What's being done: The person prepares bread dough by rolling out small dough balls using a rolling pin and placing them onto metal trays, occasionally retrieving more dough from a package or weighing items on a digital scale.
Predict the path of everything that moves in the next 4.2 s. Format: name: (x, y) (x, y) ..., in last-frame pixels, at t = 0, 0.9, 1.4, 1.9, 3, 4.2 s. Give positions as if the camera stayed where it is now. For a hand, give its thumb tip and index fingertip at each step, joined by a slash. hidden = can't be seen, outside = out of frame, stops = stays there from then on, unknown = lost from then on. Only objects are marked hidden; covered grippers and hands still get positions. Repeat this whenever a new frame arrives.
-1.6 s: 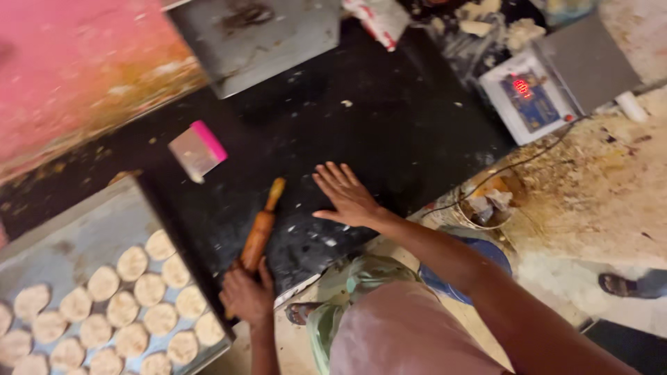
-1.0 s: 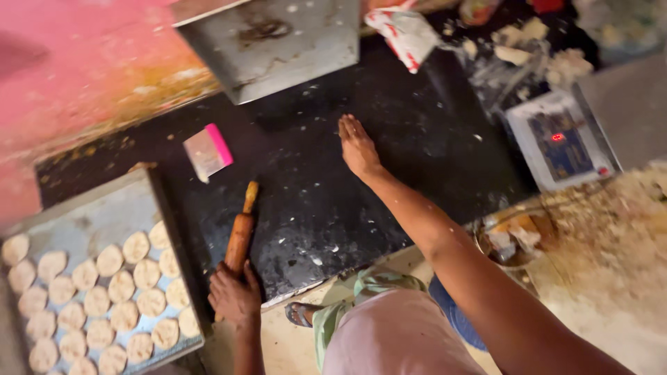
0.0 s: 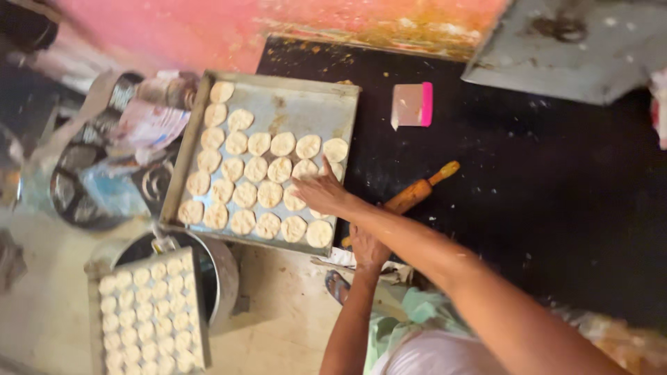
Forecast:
wooden rolling pin: (409, 197) (403, 206) (399, 193) (382, 244) (470, 322) (456, 359)
empty gray metal tray: (573, 42) (591, 79) outside outside outside outside
left hand: (392, 229)/(379, 208) (393, 222)/(378, 205) (392, 209)/(376, 192) (406, 223)/(389, 213) (460, 333)/(454, 324) outside/(440, 370)
right hand: (297, 189)/(294, 171) (628, 57)/(620, 62) outside outside outside outside/(544, 374)

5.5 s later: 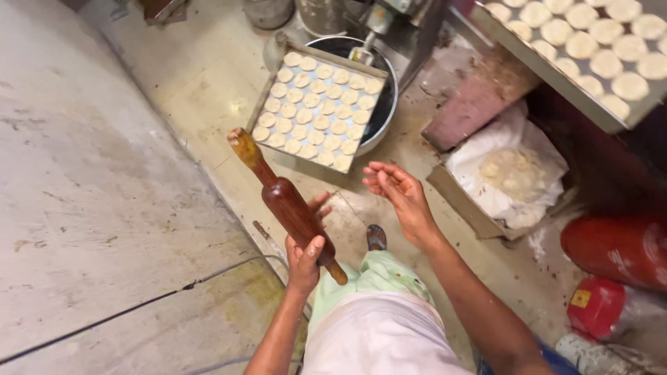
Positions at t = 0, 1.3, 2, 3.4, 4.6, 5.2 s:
wooden rolling pin: (295, 217) (584, 54) outside outside stops
left hand: (317, 240)/(318, 204) (557, 69)/(555, 87) (648, 179)/(645, 158) outside outside (445, 36)/(438, 31)
right hand: (382, 175)/(371, 167) outside outside (654, 52)/(634, 53) outside outside

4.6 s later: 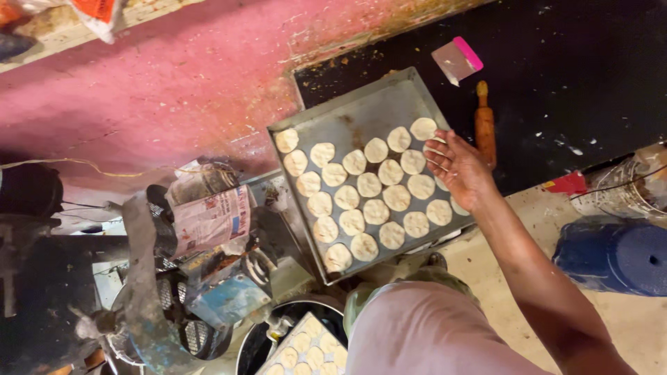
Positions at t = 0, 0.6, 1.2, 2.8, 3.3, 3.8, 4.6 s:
dark square metal tray: hidden (317, 200) (467, 190) (496, 191) stops
batch of small dough balls: hidden (317, 200) (466, 190) (496, 193) stops
white and red plastic packet: hidden hidden hidden hidden outside outside (634, 129)
left hand: (90, 293)/(85, 295) (311, 330)/(299, 320) (397, 272)/(381, 267) outside/(666, 69) (613, 102)/(602, 109) (592, 120)/(584, 104) (572, 141)/(570, 132)
right hand: (451, 134)/(438, 135) (507, 136)/(468, 137) (529, 180)/(521, 180) unknown

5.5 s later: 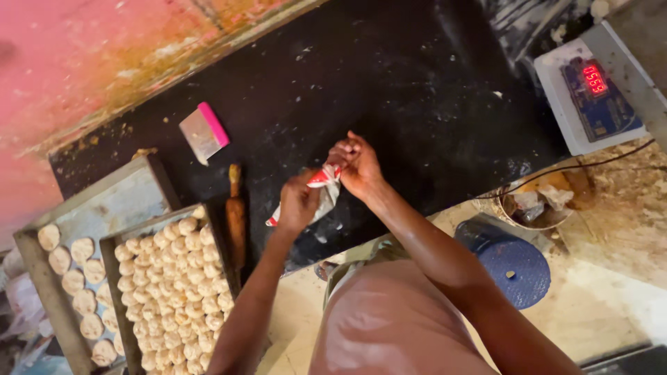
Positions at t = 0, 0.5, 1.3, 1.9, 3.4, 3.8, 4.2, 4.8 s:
wooden rolling pin: (236, 229) (236, 229) (236, 229) (236, 229) (247, 196) (232, 200) (239, 198) (243, 192)
dark square metal tray: (172, 297) (172, 297) (172, 297) (161, 295) (274, 71) (291, 76) (286, 73) (193, 30)
batch of small dough balls: (174, 297) (174, 297) (174, 297) (164, 292) (277, 79) (297, 73) stops
white and red plastic packet: (318, 194) outside outside stops
left hand: (318, 181)/(324, 172) outside (176, 253)/(159, 252) (157, 369)/outside (259, 211)/(233, 208) (251, 208)/(222, 209) (254, 206)/(222, 205) (258, 207)/(226, 204)
right hand: (352, 132)/(360, 151) (478, 91)/(479, 120) (279, 100)/(300, 118) (115, 301)/(101, 266) (309, 80)/(295, 38) (335, 139)/(339, 130) (344, 64)/(319, 81) (284, 95)/(282, 66)

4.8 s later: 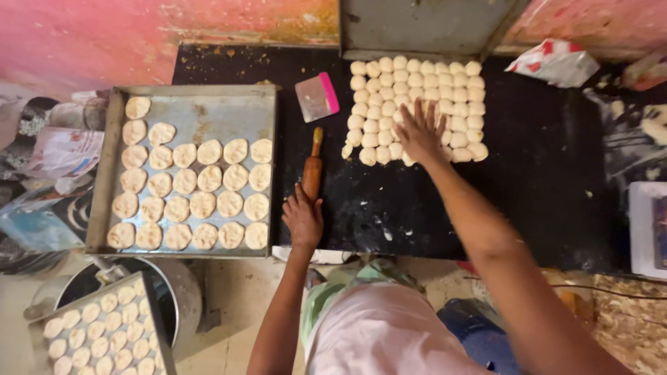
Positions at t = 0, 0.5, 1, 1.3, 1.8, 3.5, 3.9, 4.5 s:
wooden rolling pin: (312, 179) (308, 174) (329, 181) (331, 190) (331, 188) (356, 195) (367, 187) (359, 207)
small dough ball: (382, 155) (365, 148) (372, 187) (368, 203) (358, 202) hidden (169, 109) (169, 109)
small dough ball: hidden hidden (373, 146) (373, 146) (373, 146) hidden hidden (389, 143)
left hand: (319, 198)/(293, 181) (316, 198)/(294, 181) (326, 206)/(314, 182) (328, 211)/(318, 186) (328, 213)/(315, 189) (337, 219)/(325, 206) (339, 226)/(336, 212) (349, 217)/(331, 196)
right hand: (396, 116)/(406, 93) (371, 149)/(359, 143) (375, 193)/(377, 171) (372, 212)/(377, 185) (357, 221)/(356, 186) unknown

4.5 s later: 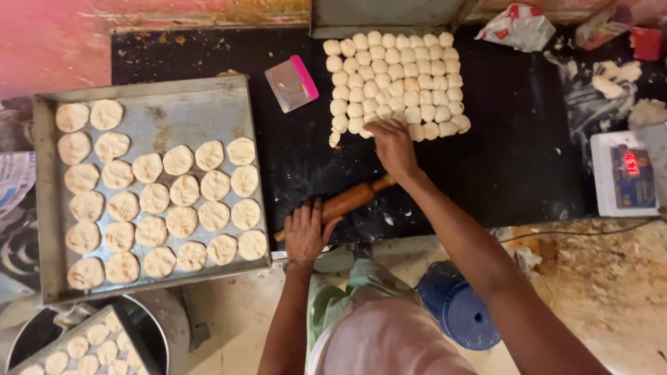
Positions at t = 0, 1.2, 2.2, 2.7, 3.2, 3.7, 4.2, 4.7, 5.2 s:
wooden rolling pin: (346, 202) (351, 192) (339, 194) (330, 200) (356, 193) (340, 187) (338, 181) (346, 186) (369, 213)
small dough ball: (369, 130) (366, 183) (249, 183) (158, 138) stops
small dough ball: hidden (379, 127) (379, 127) (379, 127) (386, 144) (393, 161) (387, 182) (382, 203) (385, 193)
left hand: (336, 214)/(314, 194) (348, 206)/(321, 190) (341, 210)/(314, 199) (337, 208)/(316, 199) (349, 213)/(327, 209) (340, 206)/(312, 197) (336, 200)/(311, 191) (349, 208)/(321, 201) (359, 224)/(342, 201)
right hand: (377, 133)/(367, 126) (380, 156)/(375, 147) (254, 179)/(255, 180) (161, 123)/(170, 119) (294, 144)/(313, 160) (405, 169)/(396, 157) (379, 197)/(366, 189) (384, 201)/(383, 189) (404, 180)/(404, 177)

